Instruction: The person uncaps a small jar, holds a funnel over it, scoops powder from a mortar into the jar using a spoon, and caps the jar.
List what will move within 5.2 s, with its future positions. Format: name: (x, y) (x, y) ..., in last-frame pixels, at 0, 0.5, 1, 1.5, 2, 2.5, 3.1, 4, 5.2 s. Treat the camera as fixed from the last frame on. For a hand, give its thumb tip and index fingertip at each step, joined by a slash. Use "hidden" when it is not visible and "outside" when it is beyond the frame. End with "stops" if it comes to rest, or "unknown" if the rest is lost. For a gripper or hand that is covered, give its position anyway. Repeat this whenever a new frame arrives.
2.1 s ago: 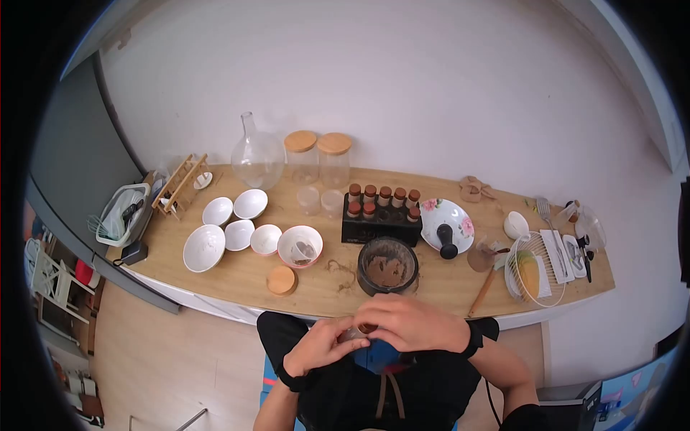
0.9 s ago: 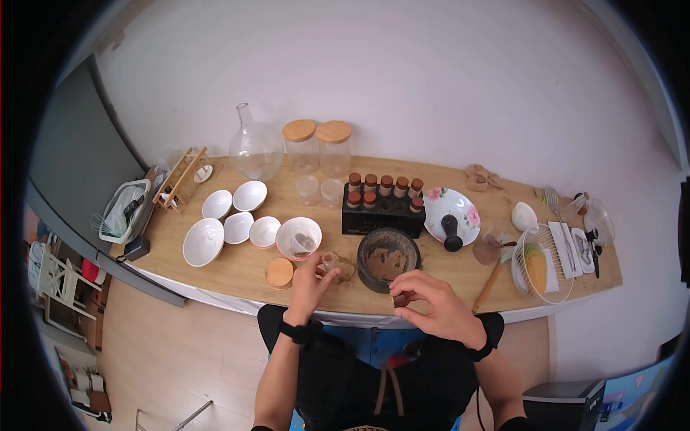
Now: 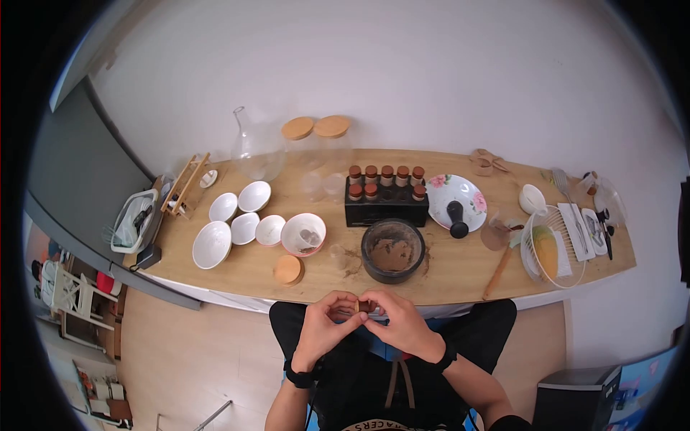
small brown jar cap: (363, 307) (327, 277) (332, 275) (332, 275) (332, 275) (332, 275) (332, 275) (332, 275) hidden
translucent plastic funnel: (307, 236) (307, 236) (307, 235) (302, 223) (331, 238) (332, 241) stops
red spatula spoon: (514, 228) (514, 228) (507, 221) (520, 207) (440, 225) (416, 229) (397, 245) (406, 243) (401, 237)
left hand: (364, 316)/(358, 300) (331, 284)/(325, 272) (309, 249)/(303, 220) (309, 242)/(294, 201) (339, 259)/(320, 218) (344, 258)/(326, 221) stops
right hand: (360, 320)/(362, 298) (506, 239)/(519, 227) (506, 219)/(510, 220) (536, 211)/(533, 208) (460, 232)/(458, 229) (434, 239)/(432, 228) (413, 258)/(405, 246) (405, 240)/(408, 240) (416, 225)/(411, 231)

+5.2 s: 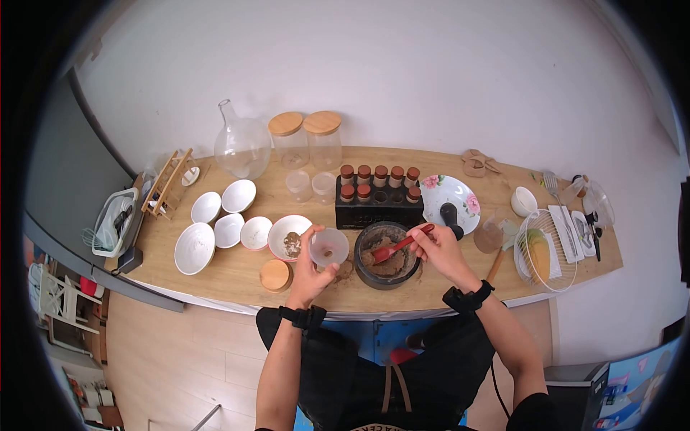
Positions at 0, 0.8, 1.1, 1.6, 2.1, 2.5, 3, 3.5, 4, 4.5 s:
red spatula spoon: (401, 245) (409, 239) (383, 224) (363, 235) (397, 253) (414, 242) (401, 243) (404, 243) (368, 232) (393, 229)
right hand: (413, 230)/(407, 235) (437, 222)/(426, 229) (411, 203)/(398, 213) (385, 246)/(377, 234) (407, 266)/(402, 253) (420, 253)/(415, 243) (413, 223)/(407, 235) (428, 224)/(419, 235) (387, 226)/(377, 225) (412, 228)/(404, 225)

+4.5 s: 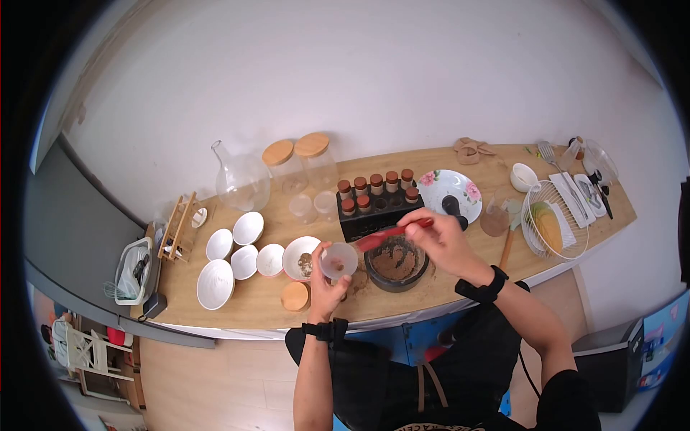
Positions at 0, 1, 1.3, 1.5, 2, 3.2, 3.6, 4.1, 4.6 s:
red spatula spoon: (391, 232) (410, 242) (401, 258) (402, 242) (409, 241) (411, 233) (406, 253) (404, 256) (405, 244)
right hand: (408, 227)/(401, 226) (418, 246)/(416, 241) (403, 250)/(403, 249) (406, 225)/(407, 235) (428, 217)/(422, 230) (425, 239)/(419, 230) (418, 261)/(409, 251) (402, 252)/(406, 249) (419, 222)/(414, 235)

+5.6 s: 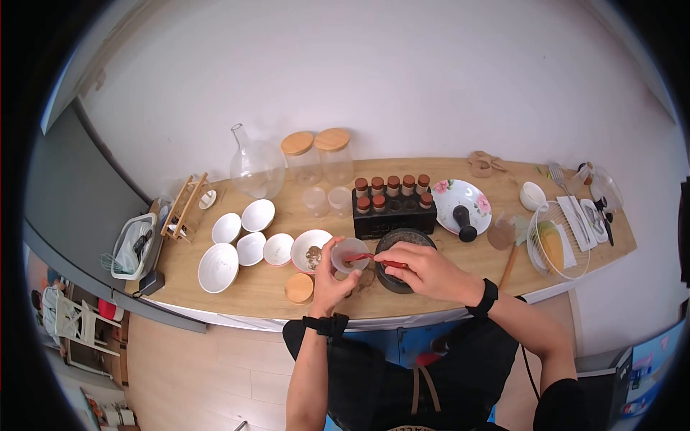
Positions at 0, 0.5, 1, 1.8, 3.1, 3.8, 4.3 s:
red spatula spoon: (376, 259) (424, 229) (426, 258) (412, 253) (375, 253) (430, 264) (443, 237)
right hand: (389, 272)/(378, 260) (442, 233)/(435, 228) (439, 270)/(430, 260) (410, 244)/(416, 248) (393, 265)/(383, 254) (438, 264)/(431, 258) (460, 236)/(452, 234)

